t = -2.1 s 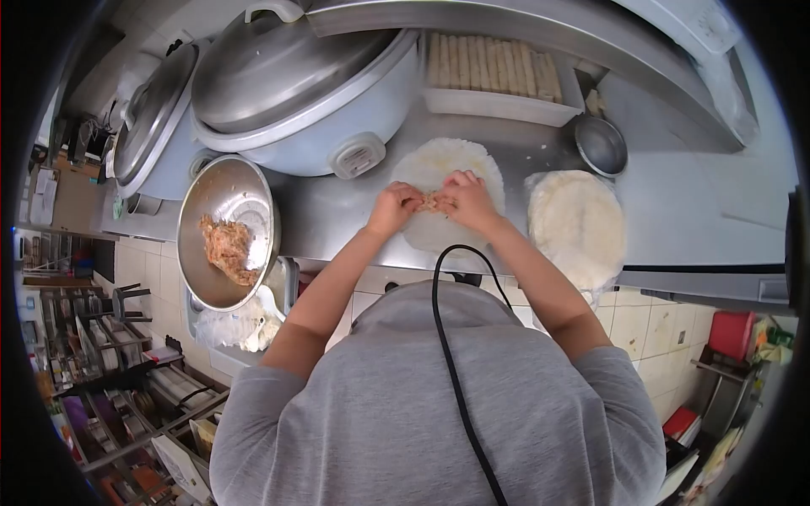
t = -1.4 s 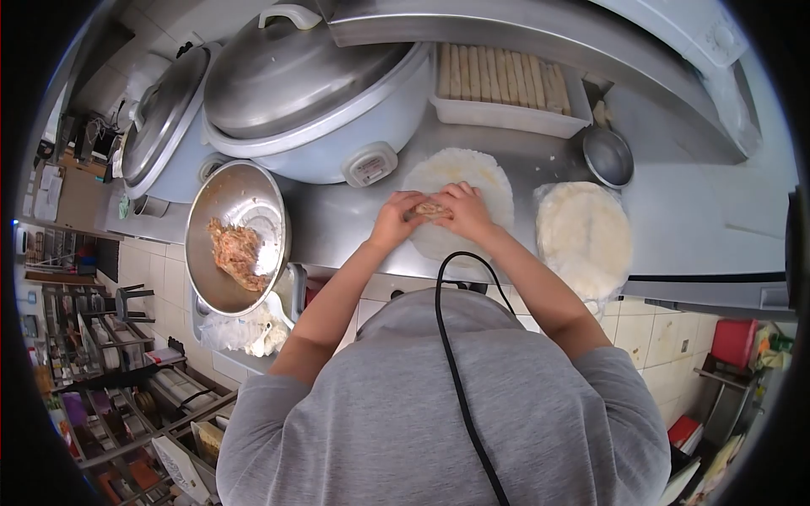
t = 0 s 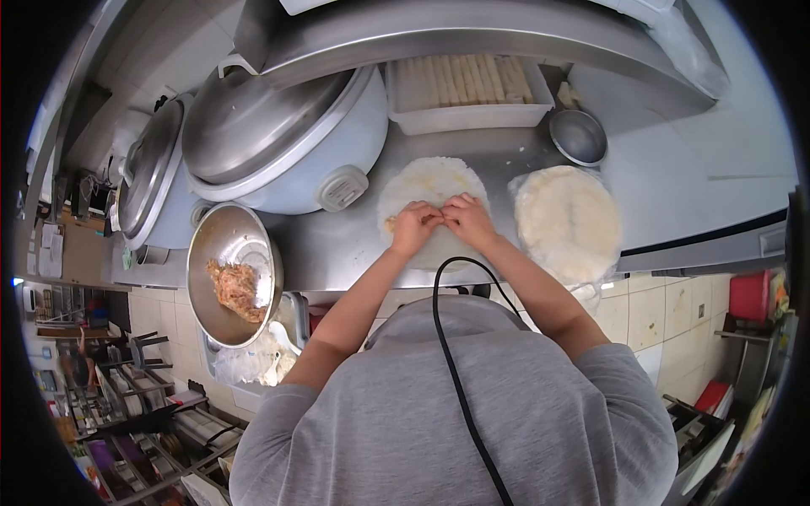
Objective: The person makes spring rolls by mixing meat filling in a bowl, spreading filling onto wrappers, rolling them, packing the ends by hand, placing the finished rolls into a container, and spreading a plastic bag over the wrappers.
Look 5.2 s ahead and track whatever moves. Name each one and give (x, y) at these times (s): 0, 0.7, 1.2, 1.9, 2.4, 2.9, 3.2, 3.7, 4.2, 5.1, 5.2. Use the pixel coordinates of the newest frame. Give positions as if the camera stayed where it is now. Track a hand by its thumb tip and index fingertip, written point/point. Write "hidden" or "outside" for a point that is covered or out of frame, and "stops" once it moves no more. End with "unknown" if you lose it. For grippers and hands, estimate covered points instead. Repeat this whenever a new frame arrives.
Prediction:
left hand: (442, 221)/(440, 215) (451, 218)/(449, 209) (473, 215)/(472, 209) (402, 230)/(401, 198) (389, 233)/(390, 216) (288, 319)/(287, 317) (271, 330)/(273, 330) (301, 309)/(304, 308) (379, 239)/(378, 237) (443, 219)/(441, 214) (449, 218)/(446, 213)
right hand: (444, 226)/(443, 214) (454, 227)/(454, 208) (476, 218)/(477, 211) (479, 220)/(477, 207) (422, 199)/(415, 182) (248, 287)/(246, 294) (248, 294)/(248, 294) (244, 256)/(242, 258) (432, 216)/(428, 208) (446, 222)/(446, 211) (452, 221)/(451, 211)

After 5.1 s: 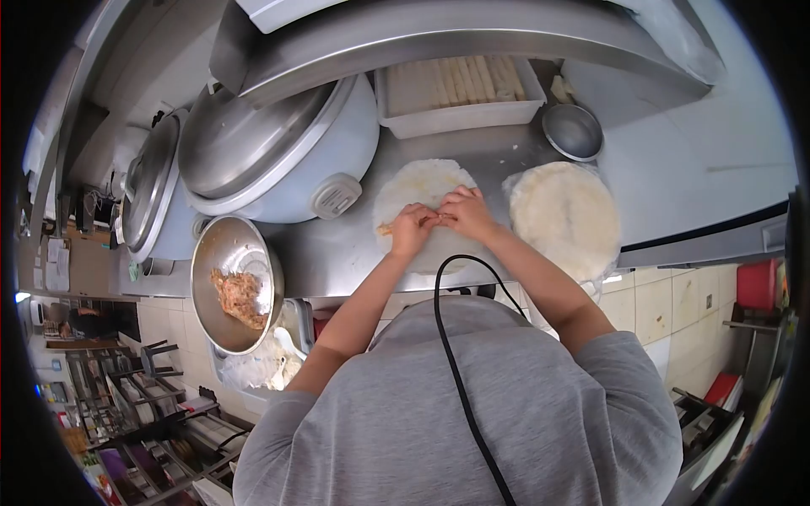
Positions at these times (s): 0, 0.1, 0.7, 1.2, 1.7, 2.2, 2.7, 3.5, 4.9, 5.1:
spring roll wrapper: (428, 213) (428, 213) (429, 216) (427, 197) (424, 196) (425, 196) (433, 197) (437, 202) (428, 209) (430, 204)
left hand: (437, 222)/(434, 217) (442, 221)/(439, 216) (408, 229)/(406, 209) (393, 218)/(383, 223) (419, 228)/(418, 219) (401, 209)/(393, 205) (419, 193)/(412, 190) (426, 189)/(420, 182) (388, 242)/(386, 227) (384, 231)/(382, 227)
right hand: (440, 224)/(440, 214) (446, 224)/(445, 213) (460, 259)/(454, 246) (442, 186)/(445, 178) (447, 197)/(442, 185) (426, 227)/(423, 215) (395, 234)/(389, 223) (450, 225)/(451, 208) (469, 227)/(472, 215) (476, 214)/(478, 207)

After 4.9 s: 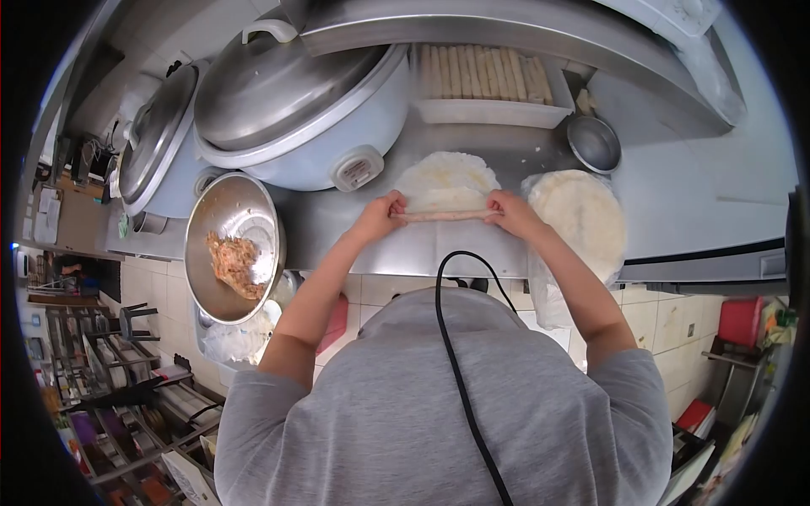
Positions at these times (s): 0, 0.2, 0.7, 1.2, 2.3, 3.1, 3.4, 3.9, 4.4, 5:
spring roll wrapper: (447, 196) (449, 191) (449, 190) (449, 187) (452, 168) (444, 217) (431, 221) (426, 225) (439, 220) (440, 199)
left hand: (403, 223)/(403, 207) (400, 211)/(399, 207) (432, 211)/(434, 205) (440, 220)/(448, 197) (447, 180)/(447, 160) (434, 230)/(434, 212) (417, 232)/(417, 216) (416, 234)/(416, 221) (435, 251)/(437, 224) (436, 212)/(440, 193)
right hand: (487, 219)/(492, 208) (495, 207)/(497, 201) (463, 215)/(464, 207) (470, 211)/(462, 198) (472, 177)/(468, 167) (574, 147)/(583, 152) (453, 234)/(444, 208) unknown

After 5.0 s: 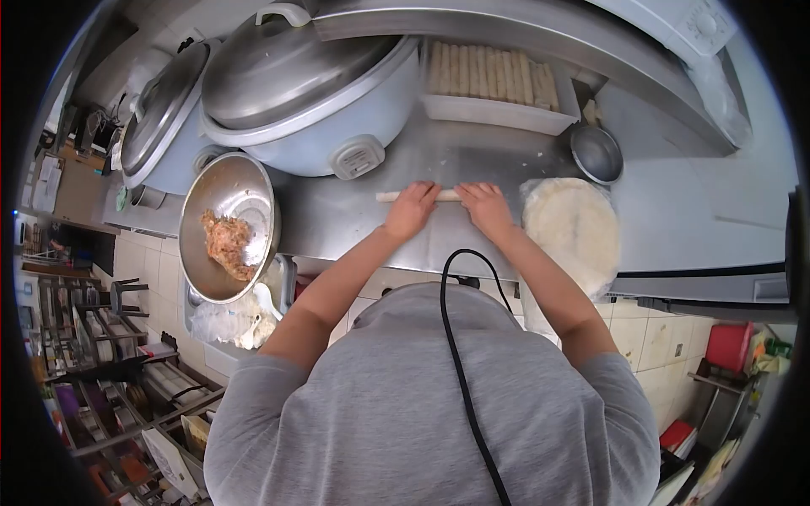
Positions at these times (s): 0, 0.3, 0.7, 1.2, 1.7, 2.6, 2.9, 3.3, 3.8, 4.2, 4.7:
spring roll wrapper: (438, 195) (440, 225) (457, 210) (446, 178) (416, 185) (395, 195) (393, 196) (379, 205) (420, 157) (410, 163) (401, 161)
left hand: (432, 208)/(439, 189) (431, 234)/(438, 219) (463, 220)/(465, 188) (470, 184)/(475, 173) (452, 189)/(454, 189) (437, 199)/(425, 208) (431, 201)/(424, 211) (410, 154)/(401, 182) (370, 168)/(357, 122) (433, 159)/(436, 153) (436, 158)/(431, 170)
right hand: (466, 206)/(457, 192) (469, 229)/(459, 218) (479, 213)/(480, 201) (451, 176)/(446, 167) (416, 248)/(424, 182) (414, 270)/(397, 201) (414, 271)/(391, 194) (425, 213)/(420, 111) (439, 136)/(430, 125) (411, 156)/(402, 149) (404, 204)/(407, 157)

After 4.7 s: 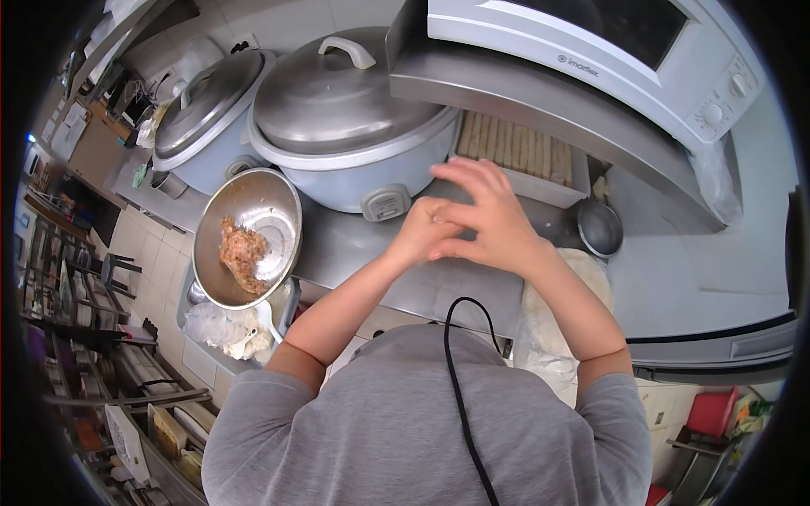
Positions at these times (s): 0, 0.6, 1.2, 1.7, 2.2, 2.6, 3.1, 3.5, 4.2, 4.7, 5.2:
spring roll wrapper: (438, 218) (438, 217) (437, 232) (456, 244) (466, 251) (469, 236) (561, 173) (554, 174) hidden hidden hidden
spring roll wrapper: hidden hidden hidden hidden hidden hidden hidden hidden (567, 298) (512, 242) (456, 227)
left hand: (467, 219)/(462, 229) (468, 227)/(456, 233) (470, 239)/(463, 246) (481, 225)/(479, 233) (406, 226)/(411, 227) (403, 255)/(401, 253) (407, 257)/(404, 254) (406, 257)/(404, 254) (435, 239)/(435, 238) (474, 224)/(477, 212) (418, 249)/(432, 240)
right hand: (436, 254)/(446, 216) (446, 276)/(456, 214) (453, 287)/(445, 230) (460, 256)/(463, 222) (464, 278)/(462, 254) (466, 238)/(469, 225) (564, 138)/(558, 138) (552, 145)/(557, 140) (553, 301)/(555, 299) (569, 234)/(549, 216) (501, 243)/(493, 233)

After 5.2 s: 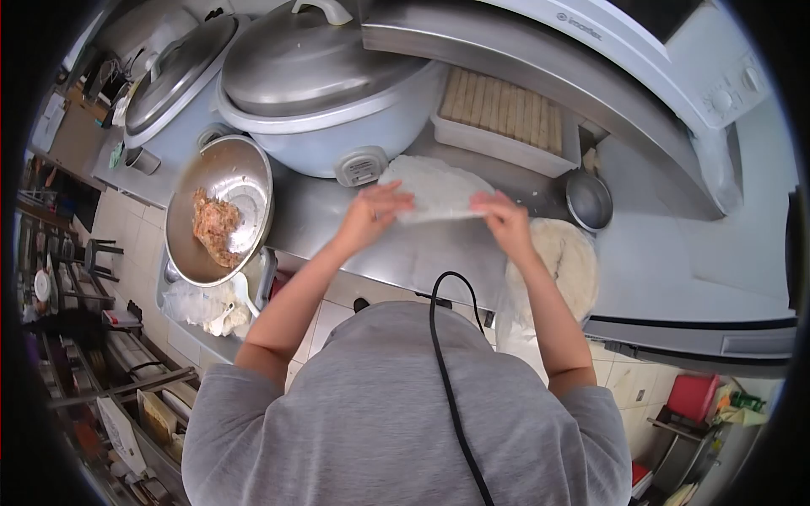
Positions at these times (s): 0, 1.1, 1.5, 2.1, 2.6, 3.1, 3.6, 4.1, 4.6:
spring roll wrapper: (437, 192) (435, 233) stops
lump of meat filling: hidden hidden hidden (246, 231) (258, 242) (248, 255) (347, 196) (427, 221) (422, 224)
left hand: (394, 216)/(410, 207) (175, 259)/(166, 252) (176, 258)/(172, 251) (176, 256)/(174, 251) (175, 256)/(175, 251) (175, 255)/(175, 251) (179, 249)/(176, 242) (416, 215)/(419, 205) (421, 234)/(433, 207)
right hand: (485, 212)/(476, 201) (213, 231)/(205, 228) (228, 228)/(220, 225) (244, 216)/(243, 218) (254, 247)/(252, 240) (249, 265)/(248, 261) (334, 207)/(334, 205) (442, 227)/(437, 219) (426, 234)/(425, 219)

